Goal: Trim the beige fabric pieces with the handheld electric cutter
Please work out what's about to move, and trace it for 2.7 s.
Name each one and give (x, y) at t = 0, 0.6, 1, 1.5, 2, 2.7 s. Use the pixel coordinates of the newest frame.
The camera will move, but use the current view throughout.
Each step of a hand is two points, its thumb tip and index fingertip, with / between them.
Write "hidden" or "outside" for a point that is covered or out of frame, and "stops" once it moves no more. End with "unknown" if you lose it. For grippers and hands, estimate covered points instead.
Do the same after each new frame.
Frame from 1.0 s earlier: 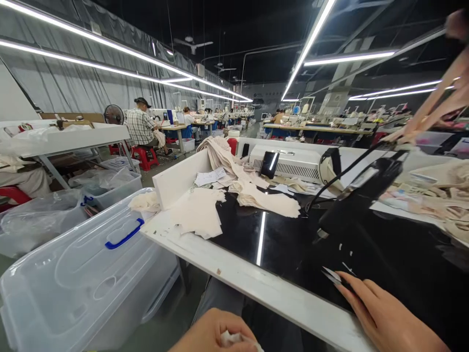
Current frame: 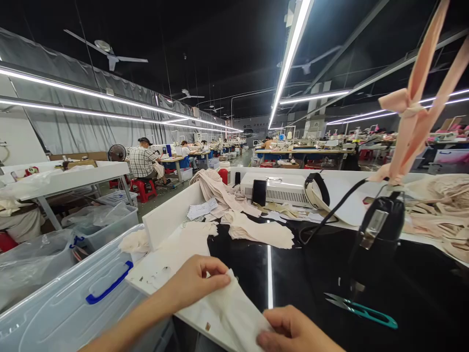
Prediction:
beige fabric piece: (238, 315) (254, 221) (255, 228) (256, 229) (256, 232) (255, 227)
left hand: (236, 280)/(228, 284) (239, 212)/(242, 214) (235, 226)/(241, 227) (247, 210)/(249, 211) (248, 229)/(248, 220) (241, 218)/(242, 211)
right hand: (247, 325)/(266, 338) (278, 227)/(266, 220) (282, 240)/(267, 236) (268, 230)/(259, 222) (252, 237)/(250, 226) (262, 233)/(261, 221)

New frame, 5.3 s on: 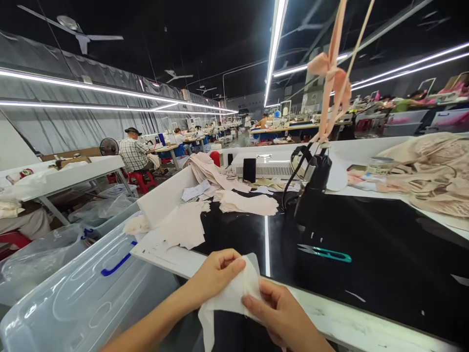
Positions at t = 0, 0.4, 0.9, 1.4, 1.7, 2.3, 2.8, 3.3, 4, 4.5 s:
pale beige fabric piece with taped edge: (233, 293) (238, 280) (256, 273) (272, 284) (277, 287) (279, 290) (276, 288) (272, 284) stops
black handheld electric cutter: (314, 186) (314, 186) (314, 186) (319, 185) (290, 179) (255, 179) (252, 176) stops
left hand: (252, 260)/(240, 274) (255, 248)/(243, 262) (260, 254)/(261, 255) (276, 271)/(278, 270) (283, 278)/(279, 267) (284, 280)/(277, 265) (281, 277)/(276, 264) (276, 269)/(272, 262) stops

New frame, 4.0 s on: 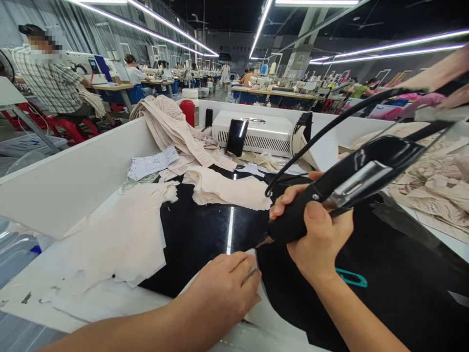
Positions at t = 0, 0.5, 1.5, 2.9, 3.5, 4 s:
pale beige fabric piece with taped edge: (259, 310) (259, 311) (260, 313) (221, 257) (214, 250) (213, 249)
left hand: (262, 288)/(257, 273) (265, 287)/(258, 272) (267, 287)/(259, 271) (265, 285)/(259, 283) (263, 299)/(262, 286) (260, 297)/(261, 282)
right hand: (303, 196)/(308, 189) (303, 200)/(309, 181) (297, 202)/(304, 184) (384, 244)/(383, 216) (370, 254)/(360, 234) (362, 247)/(360, 231)

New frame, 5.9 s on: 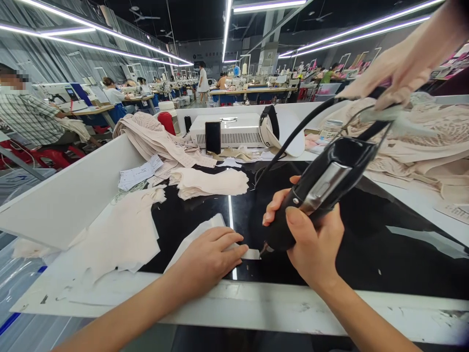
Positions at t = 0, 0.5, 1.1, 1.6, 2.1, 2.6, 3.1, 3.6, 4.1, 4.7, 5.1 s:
pale beige fabric piece with taped edge: (205, 233) (212, 230) (212, 231) (213, 232) (215, 233) (216, 232) (215, 232) (214, 231) (215, 231) (211, 262) (212, 269)
black handheld electric cutter: (317, 195) (323, 192) (324, 193) (322, 191) (298, 180) (309, 181) (309, 183) (296, 189) (312, 190) (296, 171) (288, 180)
left hand: (243, 256)/(245, 252) (232, 249)/(237, 251) (232, 250)/(239, 254) (234, 254)/(243, 255) (238, 255)/(244, 257) (237, 256)/(244, 257) (236, 255)/(244, 257) (238, 255)/(249, 253) (234, 252)/(245, 254) (209, 251)/(217, 255) (221, 239)/(225, 237)
right hand: (282, 203)/(291, 191) (285, 203)/(295, 184) (284, 203)/(296, 183) (285, 201)/(298, 183) (263, 190)/(278, 175) (273, 191)/(290, 174) (275, 193)/(290, 178) (261, 200)/(277, 182) (275, 199)/(292, 183) (272, 171)/(283, 175) (263, 181)/(274, 181)

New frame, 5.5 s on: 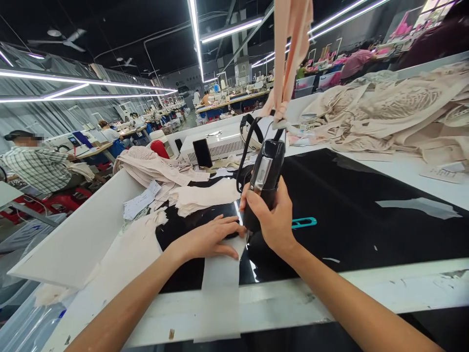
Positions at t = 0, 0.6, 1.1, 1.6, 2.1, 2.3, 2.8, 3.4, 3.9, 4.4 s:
black handheld electric cutter: (264, 184) (250, 186) (245, 188) (256, 184) (258, 183) (254, 183) (257, 182) (255, 183) (255, 191) (262, 188)
left hand: (241, 259)/(242, 242) (239, 261)/(244, 238) (236, 259)/(239, 245) (236, 262)/(233, 249) (237, 261)/(233, 249) (237, 262)/(233, 249) (236, 262)/(230, 250) (238, 261)/(234, 250) (240, 260)/(238, 249) (229, 246)/(232, 248)
right hand: (241, 190)/(252, 185) (229, 194)/(240, 189) (224, 196)/(236, 192) (234, 191)/(245, 187) (233, 190)/(245, 187) (233, 190)/(244, 186) (233, 188)/(245, 185) (231, 192)/(242, 188) (232, 199)/(241, 194) (238, 198)/(249, 194)

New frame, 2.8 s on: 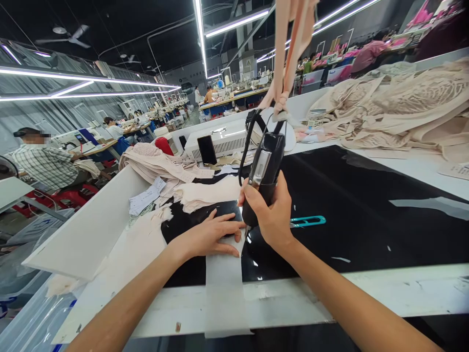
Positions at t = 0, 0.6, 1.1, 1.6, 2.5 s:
pale beige fabric piece with taped edge: (225, 279) (226, 277) (228, 278) (229, 279) (234, 260)
black handheld electric cutter: (264, 179) (262, 180) (262, 188) (269, 184) (279, 185)
left hand: (240, 259)/(234, 247) (242, 258)/(238, 247) (245, 257)/(242, 246) (234, 243)/(236, 245) (227, 234)/(242, 229)
right hand: (239, 185)/(251, 182) (237, 188)/(248, 185) (238, 196)/(247, 191) (245, 195)/(255, 191) (254, 198)/(266, 181)

